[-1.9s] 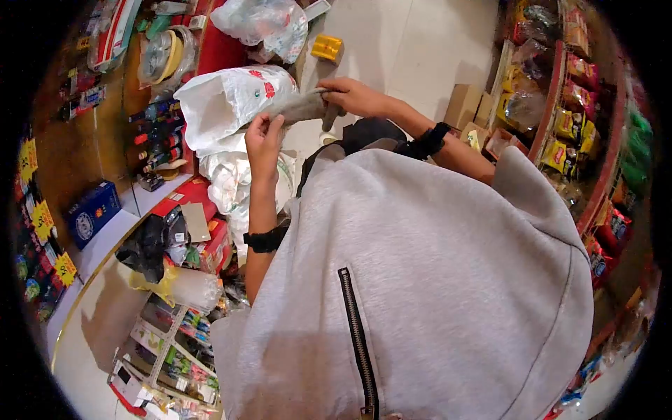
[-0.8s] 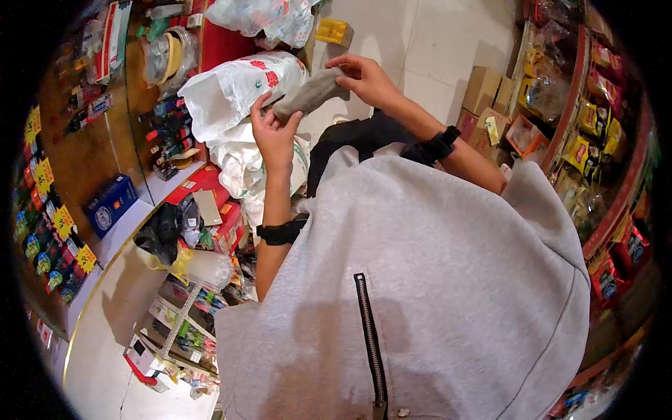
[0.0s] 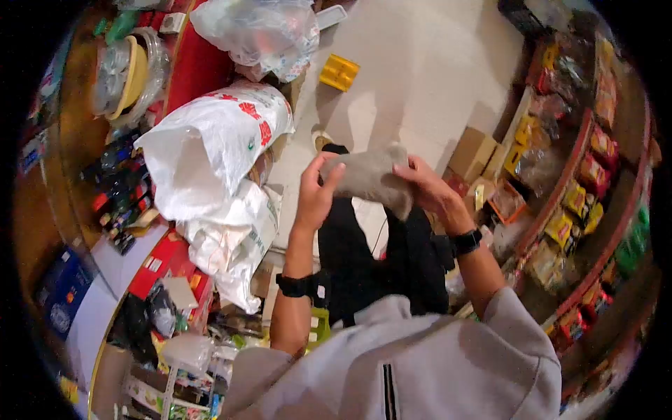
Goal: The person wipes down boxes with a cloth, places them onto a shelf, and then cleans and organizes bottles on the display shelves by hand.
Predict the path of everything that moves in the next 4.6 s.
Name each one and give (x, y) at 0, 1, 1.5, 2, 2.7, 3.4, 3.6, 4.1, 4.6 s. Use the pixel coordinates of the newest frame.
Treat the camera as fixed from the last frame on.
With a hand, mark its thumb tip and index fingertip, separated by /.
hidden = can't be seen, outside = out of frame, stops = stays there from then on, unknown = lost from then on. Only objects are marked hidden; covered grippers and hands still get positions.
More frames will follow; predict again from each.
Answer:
grey cloth: (370, 176) (360, 60) (346, 70) (344, 72) (326, 65) (340, 71) (345, 76) (331, 55) (347, 62)
gold and blue liquor box: (338, 72) (338, 72) (338, 72) (352, 75) (343, 75) (346, 74) (339, 73) (340, 77) (335, 79)
left hand: (349, 167)/(345, 163) (325, 92)/(321, 88) (343, 74)/(334, 65) (360, 76)/(342, 66) (332, 64)/(316, 62) (350, 75)/(334, 67) (355, 81)/(341, 70) (339, 56)/(328, 58) (358, 68)/(358, 58)
right hand: (395, 167)/(382, 164) (361, 67)/(364, 57) (355, 78)/(355, 62) (362, 72)/(360, 63) (359, 70)/(359, 64) (360, 70)/(360, 64) (359, 70)/(360, 64) (356, 75)/(356, 69) (356, 74)/(364, 62)

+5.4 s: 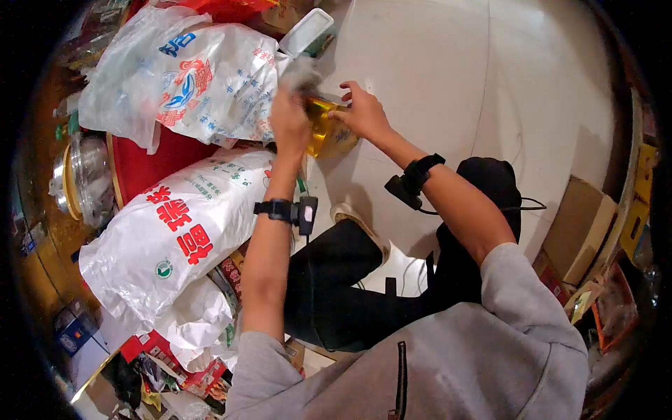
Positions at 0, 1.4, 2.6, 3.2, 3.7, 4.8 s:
grey cloth: (299, 78) (268, 132) (366, 103) (318, 124) (317, 114) (305, 144)
gold and blue liquor box: (329, 126) (325, 134) (345, 124) (349, 135) (319, 147) (337, 147)
left hand: (304, 91)/(298, 81) (264, 128)/(257, 133) (345, 157)/(337, 98) (343, 170)/(333, 133) (323, 174)/(282, 129) (327, 188)/(299, 150)
right hand: (336, 115)/(347, 89) (336, 101)/(344, 91) (380, 98)/(379, 89) (324, 153)/(313, 125) (335, 128)/(312, 109) (319, 169)/(297, 145)

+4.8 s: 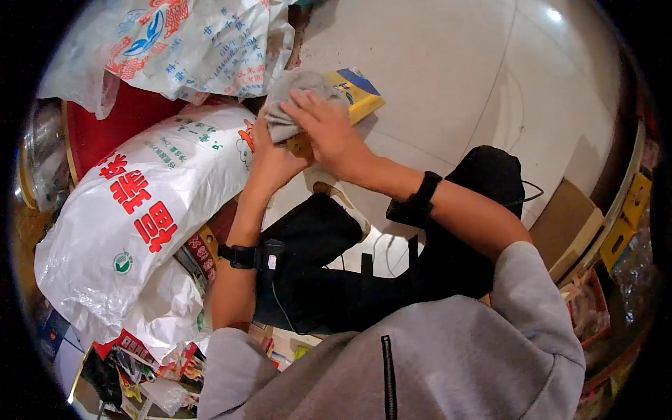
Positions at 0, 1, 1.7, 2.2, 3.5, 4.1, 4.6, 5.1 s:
grey cloth: (299, 102) (269, 128) (362, 90) (312, 106) (318, 67) (285, 90) (286, 111) (330, 75)
gold and blue liquor box: (331, 108) (319, 113) (307, 121) (322, 102) (281, 111) (290, 106) (294, 107) (286, 110)
left hand: (315, 156)/(285, 109) (296, 171)/(282, 126) (295, 166)/(258, 110) (310, 151)/(258, 109) (263, 127)/(265, 135) (263, 131)/(263, 138) (265, 134)/(260, 135) (268, 130)/(264, 135)
right hand: (313, 134)/(289, 103) (289, 162)/(259, 138) (367, 105)/(372, 92) (320, 149)/(299, 115) (318, 88)/(313, 63) (290, 120)/(279, 96) (306, 144)/(283, 128) (334, 99)/(326, 81)

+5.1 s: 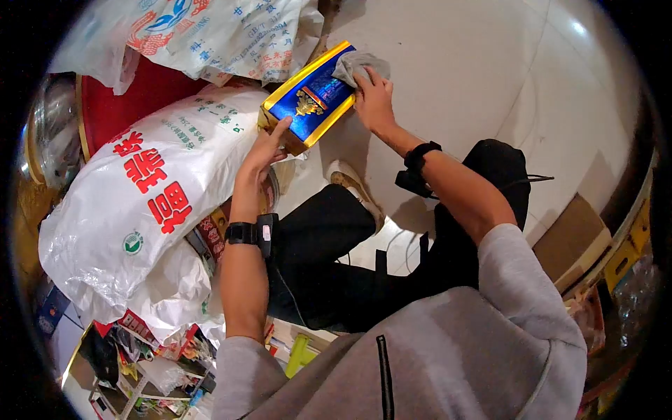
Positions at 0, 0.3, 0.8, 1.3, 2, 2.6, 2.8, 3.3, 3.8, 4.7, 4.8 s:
grey cloth: (359, 67) (303, 100) (297, 106) (308, 121) (284, 95) (312, 108) (354, 79) (383, 59) (365, 90) (346, 170) (336, 184)
gold and blue liquor box: (312, 98) (317, 95) (315, 95) (315, 96) (313, 91) (317, 93) (323, 101) (365, 120) (378, 142) (364, 163) (365, 164)
left hand: (293, 117)/(286, 121) (288, 116)/(281, 120) (271, 115)/(286, 124) (275, 110)/(284, 123) (269, 108)/(292, 120) (284, 108)/(286, 121) (303, 114)/(288, 112) (354, 157)/(335, 88) (372, 179)/(387, 120) (337, 215)/(322, 205) (328, 216)/(332, 199)
right hand: (361, 91)/(355, 72) (312, 128)/(290, 109) (313, 128)/(283, 115) (334, 137)/(312, 136) (300, 109)/(272, 95) (338, 135)/(307, 114) (362, 101)/(346, 75) (402, 61)/(391, 44) (382, 92)/(366, 85) (338, 195)/(330, 173) (339, 214)/(326, 193)

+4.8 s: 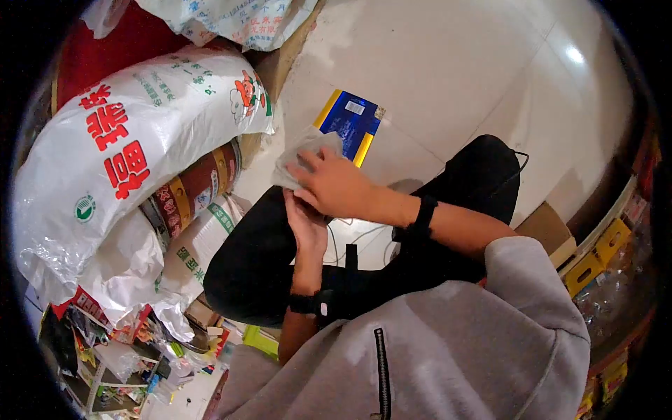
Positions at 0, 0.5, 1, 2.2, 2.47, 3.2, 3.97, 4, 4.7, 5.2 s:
grey cloth: (307, 157) (353, 96) (305, 170) (359, 98) (367, 87) (344, 86) (328, 89) (332, 85) (380, 133) (303, 363)
gold and blue liquor box: (338, 142) (327, 158) (338, 142) (334, 149) (333, 140) (335, 134) (305, 122) (302, 119) (196, 113) hidden
left hand: (293, 192)/(298, 175) (289, 189)/(295, 179) (296, 185)/(308, 174) (336, 173)/(288, 173) (357, 180)/(305, 134) (344, 178)/(335, 106) (320, 158)/(273, 83) (317, 155)/(265, 80) (229, 164)/(123, 88) unknown
right hand: (307, 190)/(295, 165) (361, 115)/(345, 95) (324, 201)/(296, 185) (371, 108)/(367, 91) (380, 90)/(374, 81) (360, 93)/(350, 78) (360, 107)/(341, 87) (364, 102)/(347, 82) (381, 114)/(392, 117) (262, 332)/(297, 310)

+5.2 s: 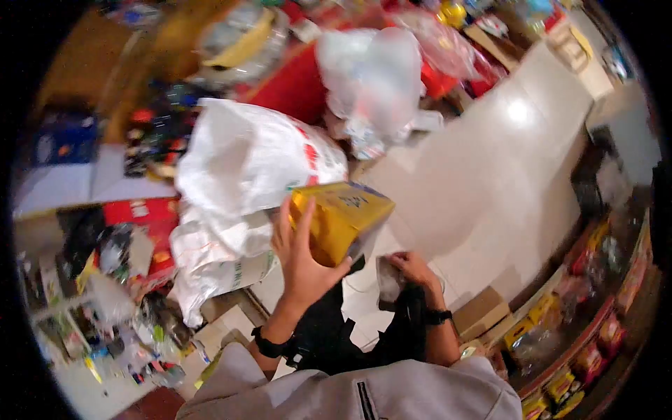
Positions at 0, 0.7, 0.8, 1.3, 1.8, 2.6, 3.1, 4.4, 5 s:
grey cloth: (390, 281) (195, 289) (140, 266) (80, 139) (67, 127) (97, 124) (103, 105) (99, 127) (154, 251)
gold and blue liquor box: (339, 218) hidden hidden hidden (48, 138) (77, 113) (87, 106) stops
right hand: (391, 257)/(392, 262) (174, 244)/(178, 244) (120, 221)/(129, 227) (72, 148)/(83, 139) (58, 139)/(69, 114) (79, 130)/(94, 111) (84, 112)/(101, 89) (101, 142)/(92, 136) (149, 252)/(151, 249)

